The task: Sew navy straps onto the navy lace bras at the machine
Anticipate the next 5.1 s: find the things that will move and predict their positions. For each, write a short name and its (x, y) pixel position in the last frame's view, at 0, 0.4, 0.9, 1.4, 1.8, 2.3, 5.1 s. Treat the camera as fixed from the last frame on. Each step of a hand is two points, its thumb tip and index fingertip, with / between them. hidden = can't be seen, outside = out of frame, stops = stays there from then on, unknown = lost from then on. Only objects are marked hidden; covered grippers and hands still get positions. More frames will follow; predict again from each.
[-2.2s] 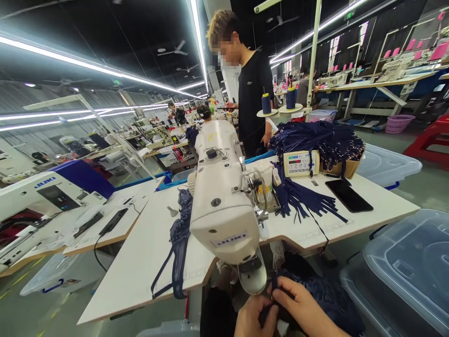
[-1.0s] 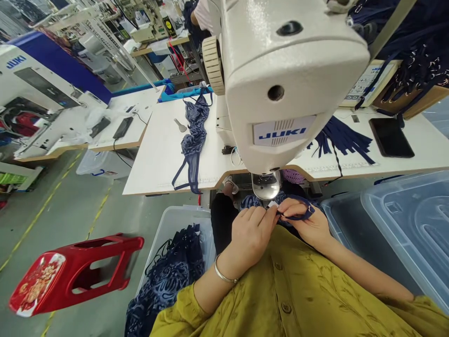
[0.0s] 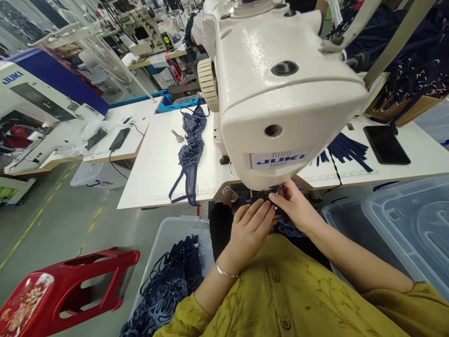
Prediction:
navy lace bra: (285, 225) (286, 220) (292, 222) (293, 221) (291, 222) (291, 225) (265, 231)
left hand: (272, 221)/(276, 209) (271, 217)/(276, 204) (274, 210)/(272, 194) (274, 210)/(271, 193) (275, 210)/(271, 193) (275, 211)/(271, 194) (248, 217)/(247, 229)
right hand: (270, 193)/(271, 187) (273, 182)/(272, 180) (270, 176)/(264, 171) (268, 174)/(262, 165) (268, 174)/(261, 167) (267, 174)/(260, 169) (276, 231)/(269, 211)

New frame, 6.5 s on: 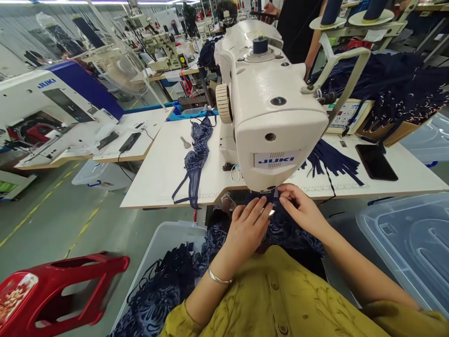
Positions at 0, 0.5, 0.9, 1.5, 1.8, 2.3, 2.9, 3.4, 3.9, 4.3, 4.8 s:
navy lace bra: (279, 227) (278, 230) (280, 228) (280, 228) (280, 228) (280, 228) (282, 227) (294, 227) (267, 228) (284, 239) (285, 232)
left hand: (266, 222)/(272, 206) (262, 219)/(267, 203) (264, 219)/(268, 201) (265, 218)/(268, 201) (265, 218)/(267, 202) (264, 218)/(266, 202) (263, 215)/(264, 201) (259, 217)/(261, 211) (225, 214)/(224, 202) (260, 221)/(271, 205) (255, 220)/(265, 201)
right hand: (282, 198)/(278, 190) (274, 192)/(264, 186) (272, 192)/(266, 196) (272, 192)/(266, 194) (272, 192)/(266, 195) (272, 192)/(267, 198) (281, 203)/(284, 210) (336, 211)/(328, 216) (264, 195)/(266, 201) (274, 192)/(275, 193) (274, 188)/(275, 186)

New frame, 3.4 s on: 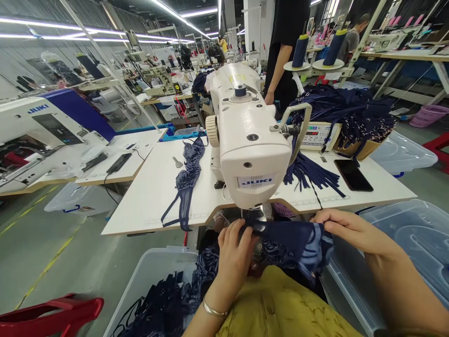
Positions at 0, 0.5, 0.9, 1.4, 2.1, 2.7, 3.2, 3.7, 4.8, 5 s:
navy lace bra: (284, 243) (259, 247) (277, 257) (276, 250) (271, 251) (281, 248) (285, 248) (283, 254) (276, 253) (275, 252)
navy strap: hidden hidden hidden hidden hidden hidden (322, 193) (280, 208) (270, 205) (269, 205)
left hand: (251, 236)/(252, 230) (217, 235)/(215, 222) (252, 240)/(261, 222) (247, 239)/(256, 219) (241, 238)/(254, 219) (241, 237)/(257, 218) (244, 243)/(254, 241) (261, 235)/(261, 226) (256, 243)/(266, 230) (255, 243)/(266, 229)
right hand: (320, 224)/(315, 230) (254, 213)/(257, 218) (264, 209)/(265, 210) (264, 205)/(264, 203) (261, 203)/(263, 204) (313, 178)/(314, 176) (324, 181)/(322, 188) (275, 206)/(272, 207) (263, 207)/(266, 209) (263, 207)/(268, 211)

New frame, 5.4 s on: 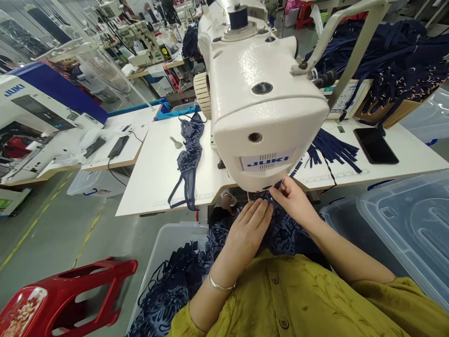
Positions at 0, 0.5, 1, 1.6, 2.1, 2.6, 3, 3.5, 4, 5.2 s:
left hand: (263, 222)/(273, 207) (269, 219)/(274, 205) (269, 218)/(273, 203) (274, 211)/(271, 196) (274, 210)/(271, 194) (276, 209)/(268, 194) (275, 211)/(267, 196) (275, 214)/(270, 198) (276, 209)/(269, 195) (271, 209)/(271, 196)
right hand: (270, 187)/(273, 189) (269, 183)/(271, 184) (269, 185)/(265, 182) (265, 179)/(258, 172) (265, 178)/(260, 171) (265, 181)/(260, 174) (265, 181)/(260, 173) (267, 180)/(262, 179) (264, 176)/(257, 166) unknown

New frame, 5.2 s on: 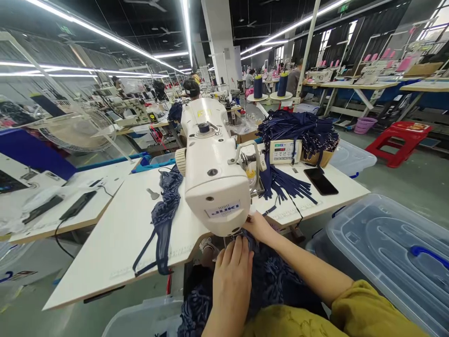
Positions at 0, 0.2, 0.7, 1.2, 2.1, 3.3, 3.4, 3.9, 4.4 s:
navy lace bra: (270, 279) (267, 282) (255, 295) (253, 301) (252, 302) (263, 281) (263, 280) (264, 273) (264, 272)
navy strap: hidden hidden (272, 256) (270, 266) (276, 263) (246, 237) (245, 236) hidden hidden
left hand: (248, 252)/(247, 239) (250, 256)/(249, 242) (239, 261)/(245, 256) (238, 265)/(245, 259) (246, 267)/(250, 261) (238, 269)/(248, 251) (239, 267)/(246, 248) (240, 257)/(242, 240) (237, 259)/(241, 240)

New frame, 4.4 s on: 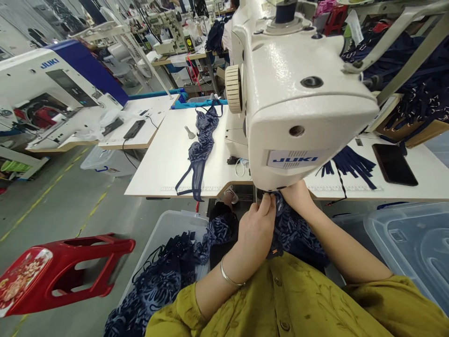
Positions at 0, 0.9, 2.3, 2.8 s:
navy lace bra: (289, 230) (289, 232) (275, 234) hidden
navy strap: hidden hidden (309, 183) outside
left hand: (263, 211)/(271, 196) (262, 211)/(270, 197) (231, 230)/(222, 243) unknown
right hand: (274, 178)/(272, 171) (274, 178)/(269, 168) (338, 176)/(333, 183) outside

